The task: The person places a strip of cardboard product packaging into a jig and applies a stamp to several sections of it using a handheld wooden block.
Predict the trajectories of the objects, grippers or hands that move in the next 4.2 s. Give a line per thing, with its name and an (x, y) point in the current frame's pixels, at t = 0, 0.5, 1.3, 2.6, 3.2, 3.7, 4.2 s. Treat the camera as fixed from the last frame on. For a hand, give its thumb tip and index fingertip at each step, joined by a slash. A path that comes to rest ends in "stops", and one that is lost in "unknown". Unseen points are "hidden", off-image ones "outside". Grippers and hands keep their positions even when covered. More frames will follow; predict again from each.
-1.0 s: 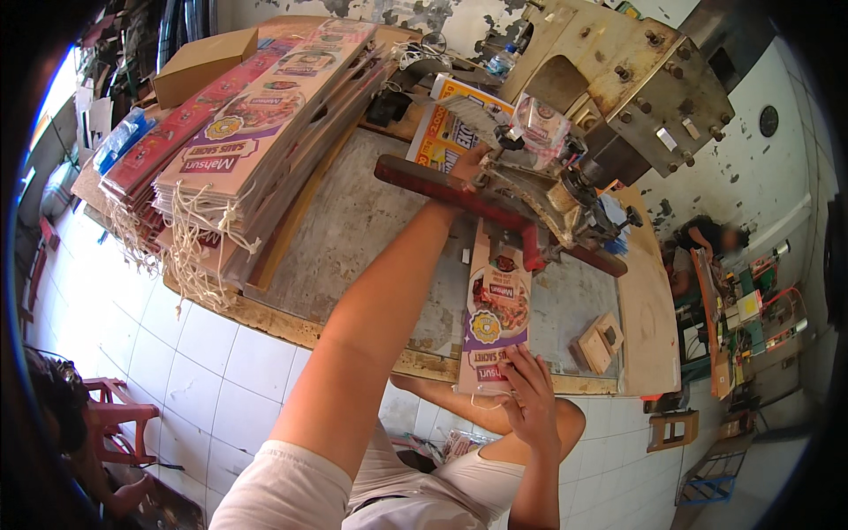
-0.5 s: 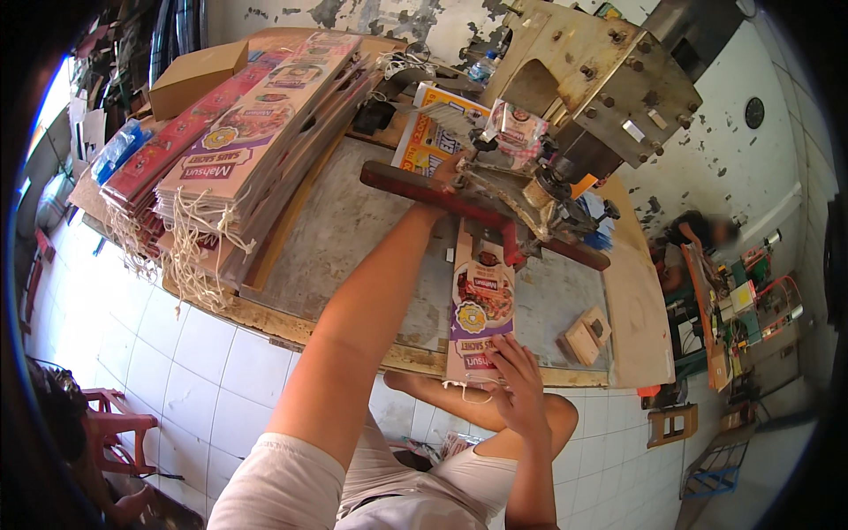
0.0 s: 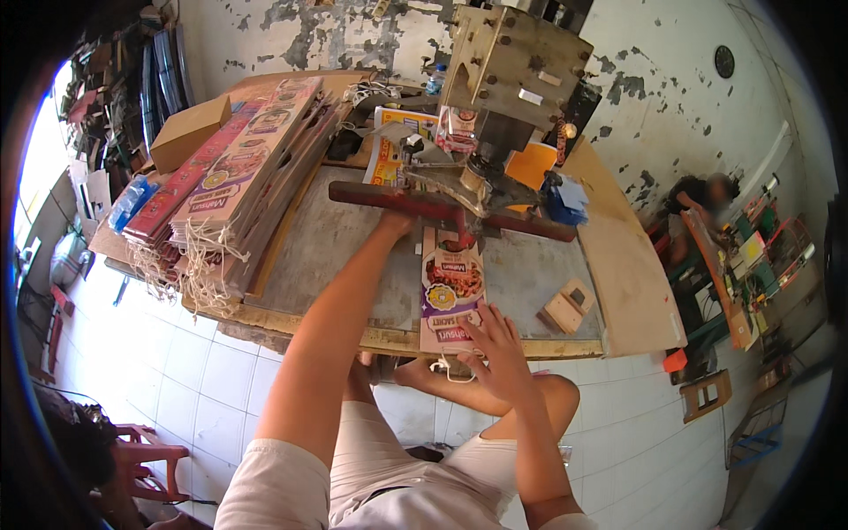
left hand: (418, 207)/(413, 197) (408, 251)/(419, 234) (408, 262)/(409, 242) (428, 342)/(424, 294) (426, 341)/(425, 294) stops

